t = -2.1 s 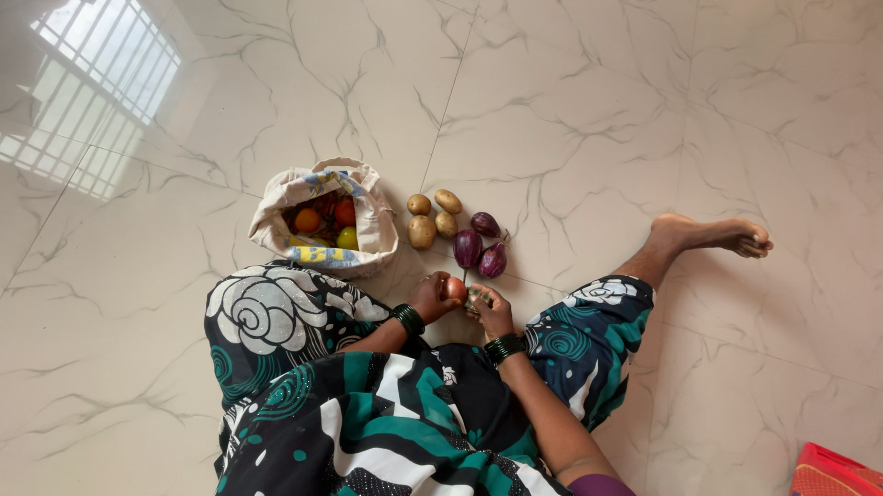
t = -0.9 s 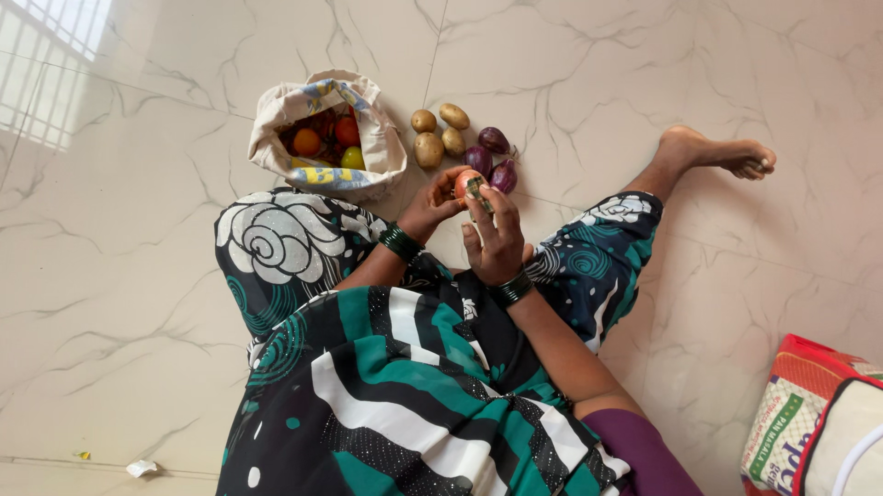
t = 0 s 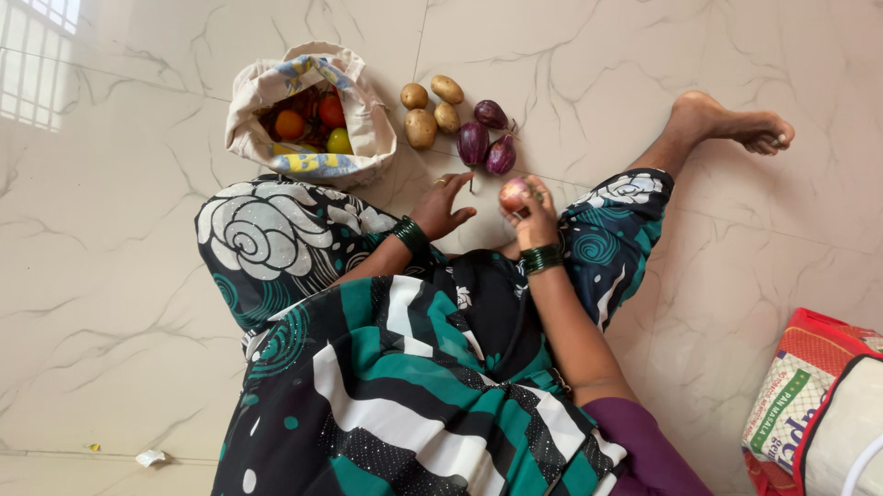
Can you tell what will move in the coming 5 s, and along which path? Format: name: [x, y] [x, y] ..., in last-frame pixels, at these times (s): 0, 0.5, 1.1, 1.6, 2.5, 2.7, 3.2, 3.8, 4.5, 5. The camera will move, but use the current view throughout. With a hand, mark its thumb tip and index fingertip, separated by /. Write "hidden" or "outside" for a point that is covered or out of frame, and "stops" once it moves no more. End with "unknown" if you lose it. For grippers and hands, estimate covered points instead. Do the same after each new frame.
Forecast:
pink onion: [515, 194] [537, 157] [533, 141] [534, 139] [541, 126] [504, 98] [417, 50] [416, 64] stops
small checked cloth: [533, 197] [554, 150] [558, 138] [556, 140] [563, 131] [525, 99] [430, 43] [437, 43] [566, 170] [551, 168]
left hand: [473, 213]/[472, 172] [463, 205]/[457, 170] [469, 204]/[460, 165] [467, 202]/[456, 165] [458, 181]/[448, 161] [426, 140]/[406, 116] [422, 132]/[393, 99] [433, 137]/[406, 101] [324, 119]/[311, 119] [345, 138]/[329, 127]
right hand: [525, 195]/[532, 180] [535, 154]/[551, 135] [553, 143]/[559, 126] [549, 144]/[560, 125] [542, 125]/[561, 115] [503, 107]/[523, 77] [419, 64]/[421, 18] [440, 53]/[437, 27] [570, 172]/[575, 155] [555, 165]/[563, 148]

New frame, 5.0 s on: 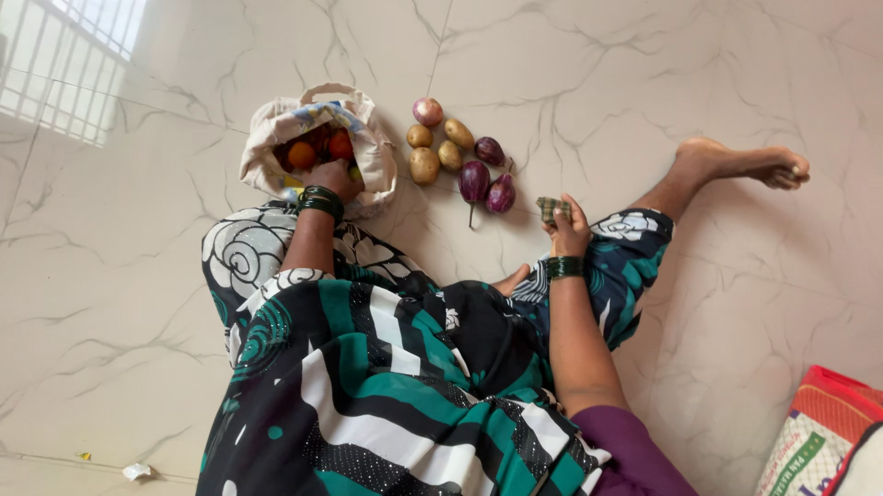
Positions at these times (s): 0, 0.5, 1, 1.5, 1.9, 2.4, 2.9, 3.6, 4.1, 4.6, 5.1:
small checked cloth: [552, 211] [547, 218] [541, 225] [519, 249] hidden hidden hidden [574, 253] [573, 252] [568, 252] [561, 241]
streaked purple eggplant: [501, 194] [501, 194] [501, 194] [508, 204] [514, 202] [508, 186] [507, 183] [512, 175] stops
left hand: [361, 180]/[347, 169] [358, 177]/[336, 157] [350, 179]/[326, 153] [502, 199]/[502, 152] [518, 184]/[513, 157] [507, 159]/[503, 143] [506, 164]/[503, 150] [475, 137]/[485, 125] [518, 168]/[518, 122] [497, 197]/[512, 166] [494, 197]/[494, 148]
right hand: [555, 208]/[564, 193] [554, 209]/[558, 205] [545, 214]/[548, 203] [508, 227]/[532, 186] [495, 216]/[518, 175] [502, 201]/[518, 159] [502, 206]/[519, 160] [572, 226]/[589, 198] [571, 225]/[584, 199] [567, 225]/[580, 200] [566, 217]/[573, 199]

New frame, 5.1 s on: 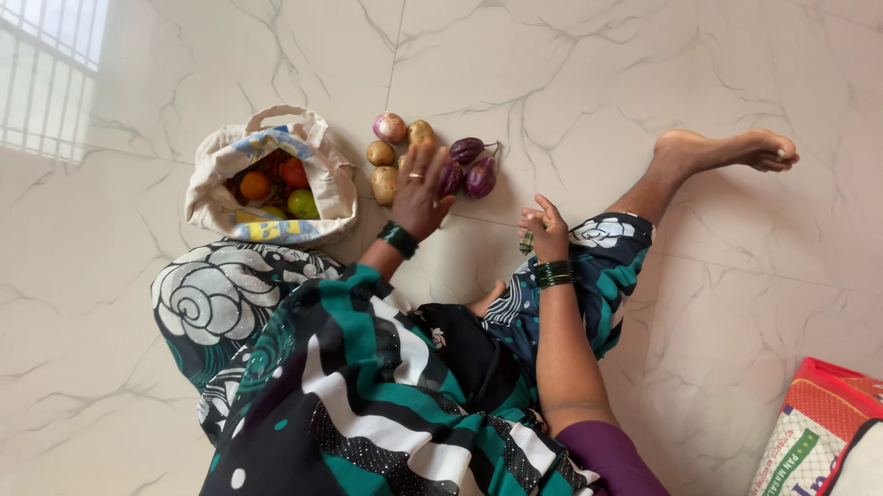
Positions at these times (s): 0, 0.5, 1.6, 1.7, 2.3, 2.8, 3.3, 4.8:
small checked cloth: [527, 240] [522, 229] [491, 233] [487, 232] [450, 246] [457, 259] [479, 243] [448, 249]
yellow-green tomato: [302, 204] hidden [370, 225] [395, 244] [421, 267] [422, 277] [430, 253] [432, 247]
left hand: [451, 200]/[444, 150] [294, 180]/[291, 179] [373, 215]/[376, 199] [394, 215]/[407, 219] [437, 252]/[439, 247] [439, 268]/[442, 260] [420, 245]/[434, 222] [430, 233]/[440, 222]
right hand: [531, 215]/[537, 196] [521, 220]/[547, 187] [497, 237]/[499, 214] [492, 238]/[490, 215] [450, 272]/[445, 260] [455, 268]/[458, 233] [478, 248]/[479, 228] [450, 268]/[445, 249]

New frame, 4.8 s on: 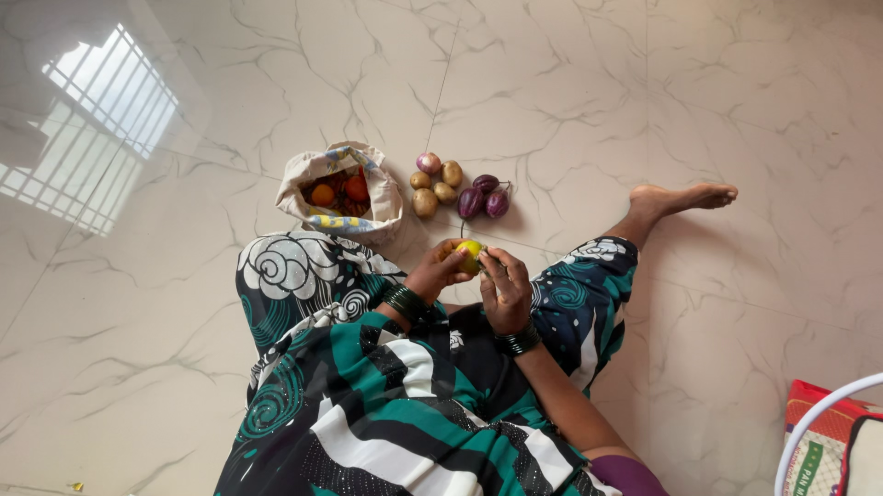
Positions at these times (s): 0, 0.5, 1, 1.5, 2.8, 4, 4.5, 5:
small checked cloth: [484, 255] [488, 268] [491, 280] [494, 290] [480, 256] [487, 268] [483, 266] [501, 259]
yellow-green tomato: [469, 255] [472, 264] [477, 266] [484, 272] [459, 239] [467, 249] [465, 252] [477, 268]
left hand: [463, 251]/[471, 244] [471, 263]/[476, 252] [481, 275]/[477, 251] [488, 285]/[485, 248] [449, 250]/[458, 223] [467, 268]/[462, 231] [470, 273]/[461, 234] [474, 290]/[469, 242]
right hand: [486, 274]/[483, 254] [487, 272]/[488, 252] [493, 264]/[490, 246] [504, 263]/[490, 257] [478, 268]/[472, 255] [481, 267]/[483, 251] [482, 267]/[480, 251] [499, 257]/[492, 247]

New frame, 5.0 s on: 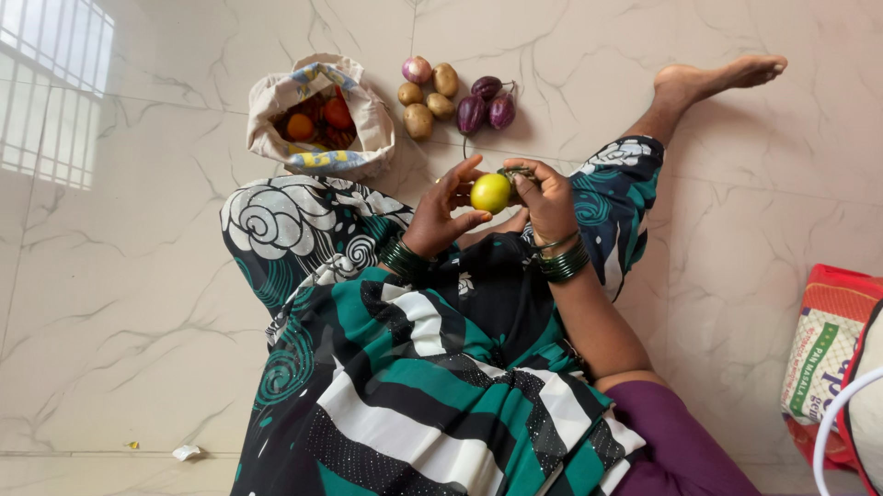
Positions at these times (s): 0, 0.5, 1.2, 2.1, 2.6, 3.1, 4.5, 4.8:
small checked cloth: [517, 178] [483, 212] [515, 192] [500, 204] [502, 197] [501, 194] [491, 163] [487, 162]
yellow-green tomato: [490, 193] [471, 178] [462, 183] [483, 205] [487, 210] [497, 210] [479, 175] [468, 170]
left hand: [488, 220]/[478, 162] [478, 199]/[461, 159] [476, 207]/[460, 158] [491, 229]/[478, 176] [492, 237]/[479, 172] [493, 232]/[483, 183] [462, 187]/[455, 167] [470, 193]/[457, 167]
right hand: [515, 176]/[506, 164] [484, 199]/[479, 202] [512, 199]/[512, 180] [495, 219]/[494, 192] [497, 206]/[496, 181] [516, 201]/[497, 191] [479, 165]/[485, 151] [482, 165]/[482, 154]

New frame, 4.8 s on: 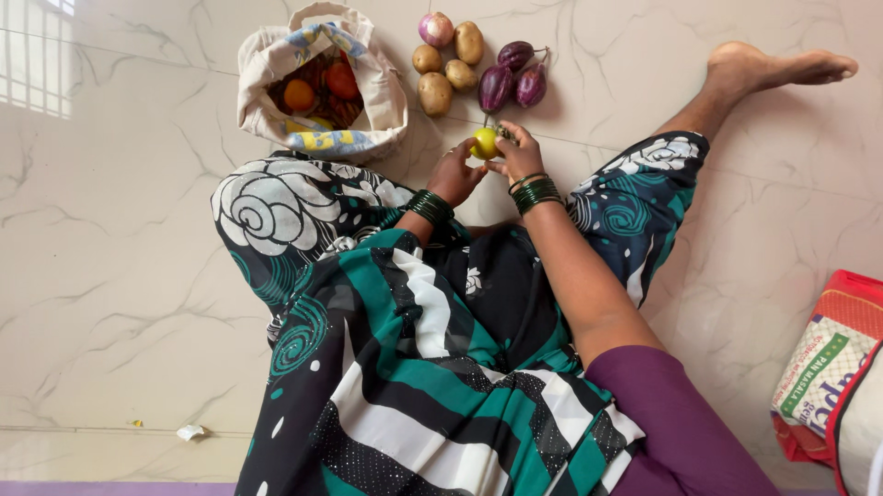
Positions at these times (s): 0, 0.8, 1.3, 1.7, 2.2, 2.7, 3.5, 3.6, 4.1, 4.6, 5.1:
small checked cloth: [505, 135] [507, 161] [509, 165] [517, 165] [541, 132] [520, 164] [539, 161] [540, 162] [538, 164] [525, 162] [511, 190]
red tomato: [341, 80] hidden hidden [402, 61] [473, 118] [498, 165] [512, 179] [517, 184] [512, 178] [506, 176] [507, 159]
left hand: [484, 169]/[472, 138] [388, 61]/[375, 64] [348, 86]/[338, 61] [391, 64]/[378, 34] [454, 113]/[472, 99] [485, 156]/[502, 149] [505, 192]/[514, 154] [508, 202]/[516, 152] [499, 190]/[502, 164] [504, 193]/[502, 154] [499, 184]/[499, 137]
right hand: [499, 138]/[500, 124] [504, 161]/[502, 154] [506, 166]/[504, 157] [514, 163]/[513, 155] [542, 136]/[543, 123] [522, 170]/[529, 156] [536, 163]/[531, 159] [543, 165]/[532, 161] [535, 171]/[539, 149] [527, 171]/[525, 148] [530, 172]/[510, 170]

